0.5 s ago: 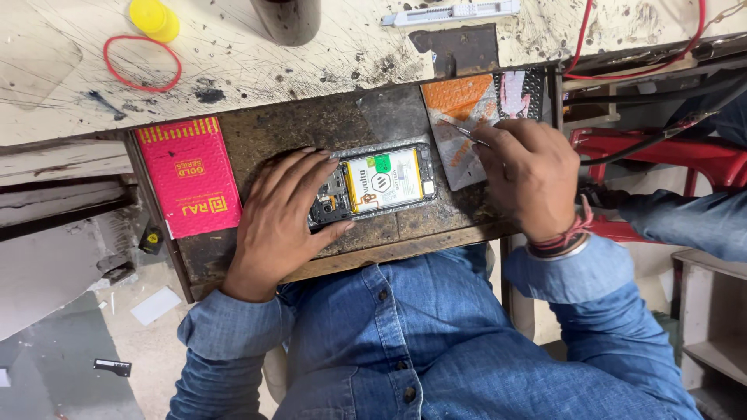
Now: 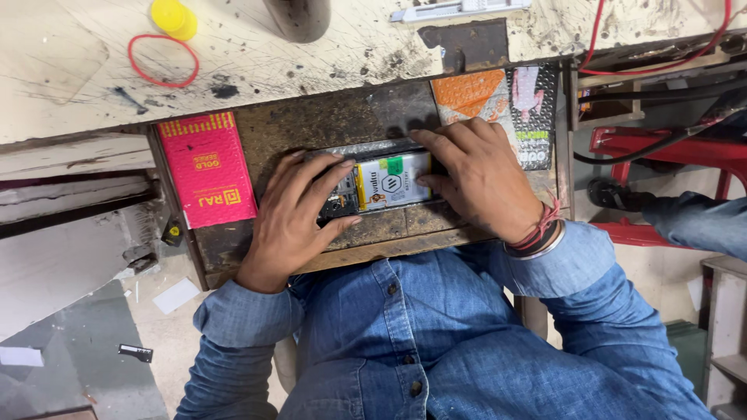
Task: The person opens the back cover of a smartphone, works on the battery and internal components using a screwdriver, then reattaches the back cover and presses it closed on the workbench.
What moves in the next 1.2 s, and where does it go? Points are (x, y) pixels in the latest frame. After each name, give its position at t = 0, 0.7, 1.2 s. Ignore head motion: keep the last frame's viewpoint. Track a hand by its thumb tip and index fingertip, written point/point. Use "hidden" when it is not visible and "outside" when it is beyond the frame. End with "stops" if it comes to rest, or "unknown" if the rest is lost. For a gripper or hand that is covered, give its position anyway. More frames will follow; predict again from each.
black smartphone with exposed battery: (379, 182) (383, 203) (386, 182)
left hand: (356, 222)/(347, 165) (329, 259)/(350, 157) (381, 241)/(381, 145)
right hand: (423, 187)/(417, 136) (458, 189)/(438, 182) (453, 185)/(451, 152)

